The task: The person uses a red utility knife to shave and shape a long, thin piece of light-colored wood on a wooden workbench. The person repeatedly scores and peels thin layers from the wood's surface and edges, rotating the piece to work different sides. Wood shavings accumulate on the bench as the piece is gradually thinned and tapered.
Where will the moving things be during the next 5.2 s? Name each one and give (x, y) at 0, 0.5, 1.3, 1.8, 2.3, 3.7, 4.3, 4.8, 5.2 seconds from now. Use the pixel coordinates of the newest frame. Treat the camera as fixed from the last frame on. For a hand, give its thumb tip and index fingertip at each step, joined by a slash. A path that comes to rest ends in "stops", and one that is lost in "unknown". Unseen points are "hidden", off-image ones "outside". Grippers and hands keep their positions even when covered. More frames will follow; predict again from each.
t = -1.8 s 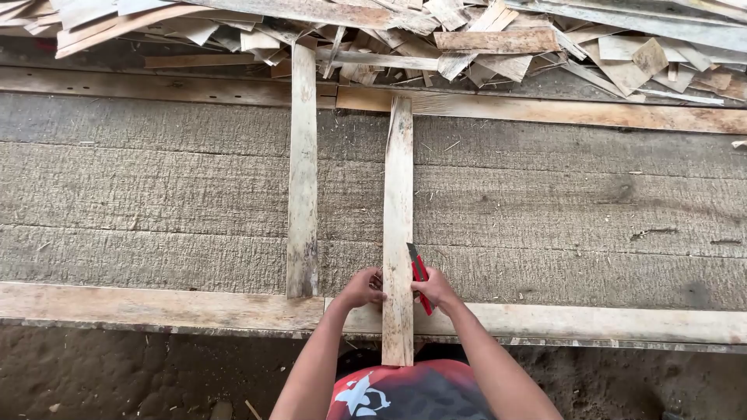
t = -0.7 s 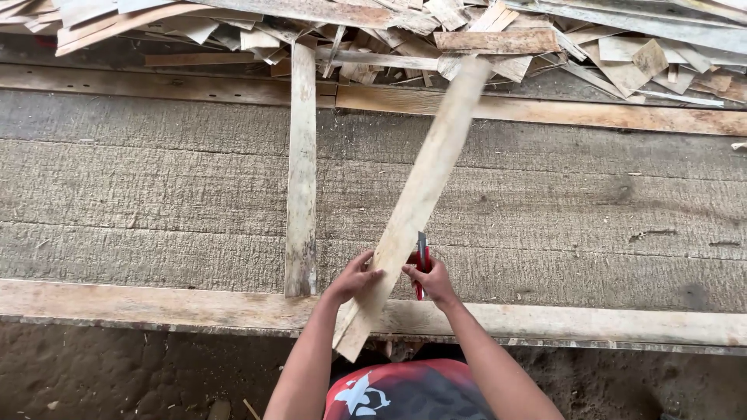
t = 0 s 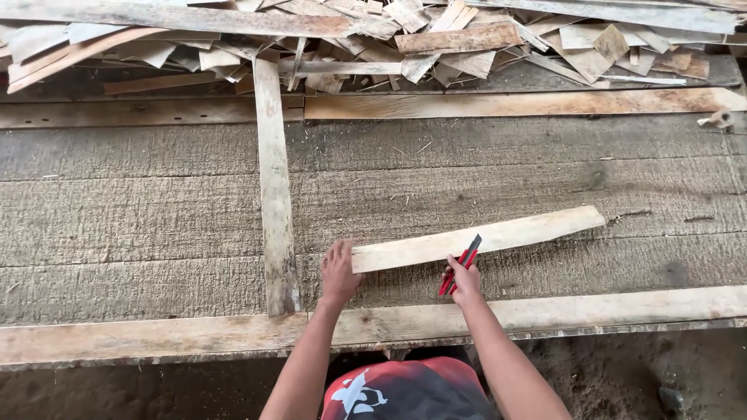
red utility knife: (462, 265) (454, 258) (414, 245) (421, 265) (462, 272) (424, 306) stops
long pale wood strip: (479, 240) (470, 230) (395, 231) (390, 229) (413, 246) (415, 239) stops
left hand: (365, 276)/(352, 243) (352, 276)/(346, 249) (378, 291)/(375, 273) (388, 315)/(362, 275) (423, 330)/(393, 298) (432, 325)/(410, 312) stops
right hand: (448, 256)/(455, 263) (445, 250)/(445, 252) (401, 247)/(407, 250) (409, 267)/(408, 263) (449, 273)/(447, 270) (433, 311)/(438, 309) stops

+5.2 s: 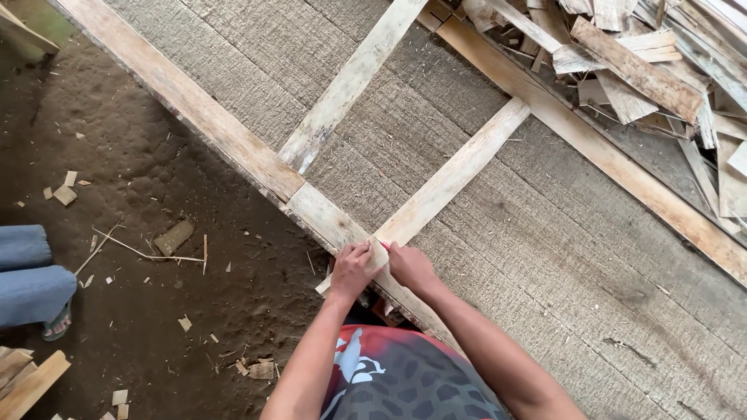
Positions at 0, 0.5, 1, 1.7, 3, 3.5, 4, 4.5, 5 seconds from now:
red utility knife: (385, 246) (430, 229) (446, 228) (438, 177) (434, 175) (429, 181) (421, 196) (438, 175) (437, 167)
long pale wood strip: (430, 198) (425, 207) (488, 218) (487, 207) (486, 207) (486, 206) (487, 202) (491, 194) (492, 192)
left hand: (382, 267)/(372, 248) (367, 267)/(362, 229) (397, 212)/(422, 186) (411, 193)/(428, 172) (411, 193)/(428, 171) (411, 191)/(429, 169) (414, 188)/(429, 163) (431, 157)/(437, 139) (430, 155)/(438, 138)
right hand: (394, 256)/(396, 259) (424, 240)/(424, 247) (444, 222)/(439, 222) (434, 180)/(429, 191) (414, 181)/(424, 191) (417, 190)/(418, 196) (414, 201)/(412, 208) (433, 180)/(428, 189) (433, 172)/(429, 181)

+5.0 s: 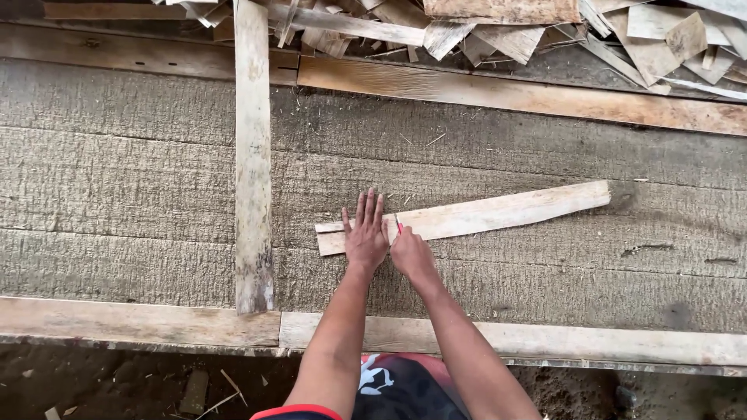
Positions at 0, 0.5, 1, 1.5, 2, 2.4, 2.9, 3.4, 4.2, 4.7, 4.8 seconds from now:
red utility knife: (400, 228) (399, 228) (402, 255) (402, 242) (399, 228) (397, 229) (399, 233) (402, 261) (463, 268) (464, 254) (464, 254)
long pale wood strip: (465, 218) (464, 222) (464, 226) (462, 227) (462, 224) (461, 224) (462, 226) (465, 230) (465, 242) (480, 229) (489, 227)
left hand: (386, 220)/(381, 196) (385, 221)/(381, 196) (385, 223)/(380, 197) (383, 223)/(379, 198) (385, 222)/(380, 195) (385, 222)/(379, 196) (386, 221)/(381, 195) (384, 224)/(381, 197) (393, 264)/(388, 228) (378, 254)/(392, 230) (377, 255)/(392, 229)
right hand: (400, 238)/(401, 242) (395, 245)/(397, 245) (400, 275)/(399, 271) (401, 251)/(401, 254) (395, 241)/(395, 246) (394, 243)/(393, 246) (393, 256)/(396, 254) (396, 280)/(396, 276) (455, 245)/(465, 252) (453, 240)/(462, 245) (453, 238)/(457, 245)

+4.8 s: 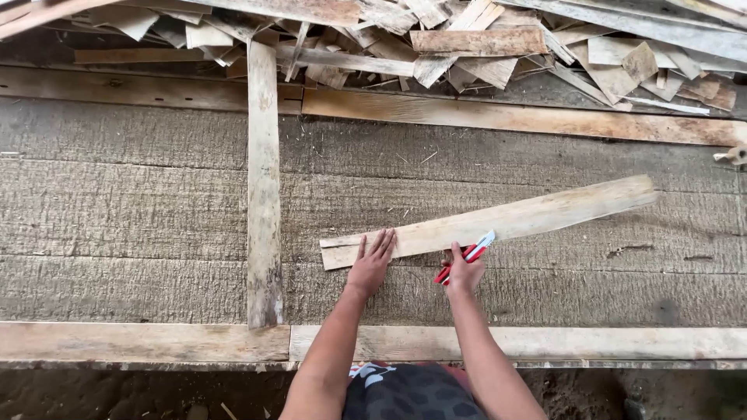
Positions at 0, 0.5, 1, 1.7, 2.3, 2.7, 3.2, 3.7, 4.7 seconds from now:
red utility knife: (466, 258) (484, 254) (423, 264) (450, 133) (484, 258) (476, 255) (476, 270) (552, 347) outside
long pale wood strip: (488, 224) (532, 209) (505, 218) (505, 218) (500, 216) (495, 213) (486, 235) (537, 275) outside
short wood offcut: hidden (357, 250) (390, 235) (384, 12) outside stops
left hand: (384, 264)/(396, 238) (389, 267)/(386, 234) (396, 216)/(388, 207) (346, 224)/(357, 224) (416, 264)/(417, 245) (417, 270)/(417, 246) (441, 282)/(429, 254) (477, 303)/(473, 284) (661, 328)/(656, 310)
right hand: (454, 243)/(459, 249) (476, 240)/(477, 246) (400, 256)/(405, 249) (431, 109)/(433, 115) (468, 248)/(478, 248) (461, 245)/(469, 250) (465, 262)/(469, 259) (549, 330)/(542, 328) (742, 371)/(735, 371)

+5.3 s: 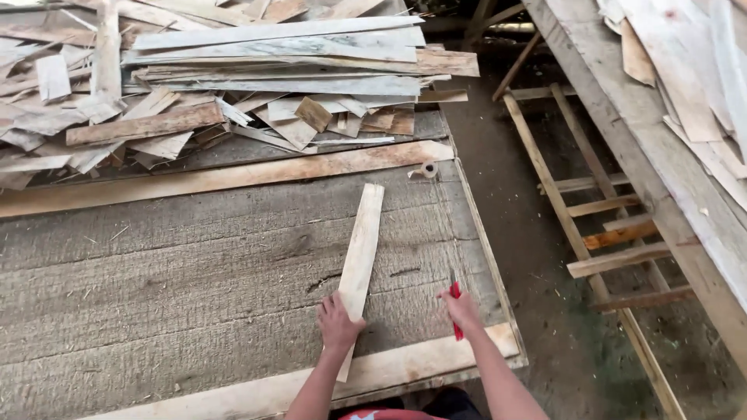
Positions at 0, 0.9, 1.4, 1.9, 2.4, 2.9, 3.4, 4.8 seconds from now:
red utility knife: (455, 304) (430, 159) (427, 160) (427, 165) (465, 210) (493, 258) (486, 256) (492, 254)
long pale wood strip: (358, 274) (397, 233) (402, 238) (403, 239) (435, 218) (465, 228) (484, 235) (503, 231)
small roll of tape: (428, 171) (421, 174) (383, 146) stops
left hand: (364, 322)/(335, 291) (399, 298)/(377, 279) (405, 310)/(385, 289) (407, 310)/(388, 289) (438, 285)/(419, 267) (448, 312)/(435, 297) (473, 316)/(462, 300) (501, 334)/(485, 299)
right hand: (438, 293)/(437, 304) (419, 170)/(424, 161) (422, 169)/(424, 167) (423, 173)/(424, 165) (448, 201)/(445, 201) (477, 257)/(475, 259) (484, 268)/(482, 264) (492, 277)/(486, 244)

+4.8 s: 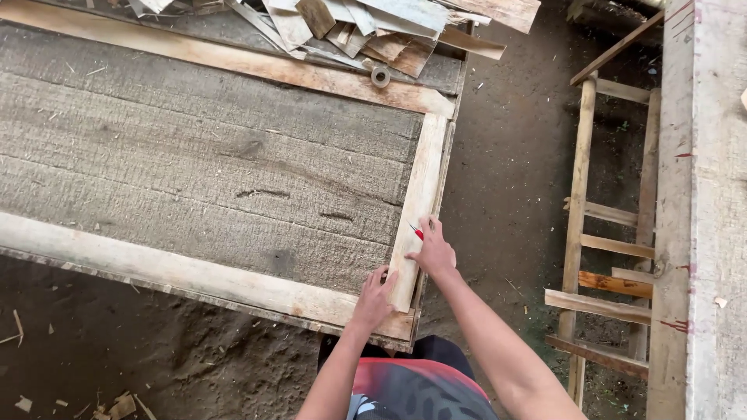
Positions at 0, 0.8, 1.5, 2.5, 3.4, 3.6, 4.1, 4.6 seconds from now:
red utility knife: (419, 234) (418, 230) (425, 227) (340, 234) (339, 205) (344, 198) (348, 187) (302, 187)
long pale wood strip: (418, 212) (417, 211) (416, 212) (346, 185) (246, 168) (244, 157) (241, 166) (152, 161)
left hand: (395, 313)/(397, 275) (390, 312)/(396, 275) (395, 293)/(390, 271) (288, 258)/(285, 246) (163, 174)/(163, 159) (185, 172)/(177, 149) (209, 187)/(214, 155) (148, 181)/(146, 147)
right hand: (405, 257)/(419, 222) (406, 249)/(420, 228) (408, 245)/(423, 225) (319, 221)/(328, 220) (325, 196)/(328, 198) (332, 183)/(341, 184) (335, 176)/(348, 169) (285, 184)/(290, 190)

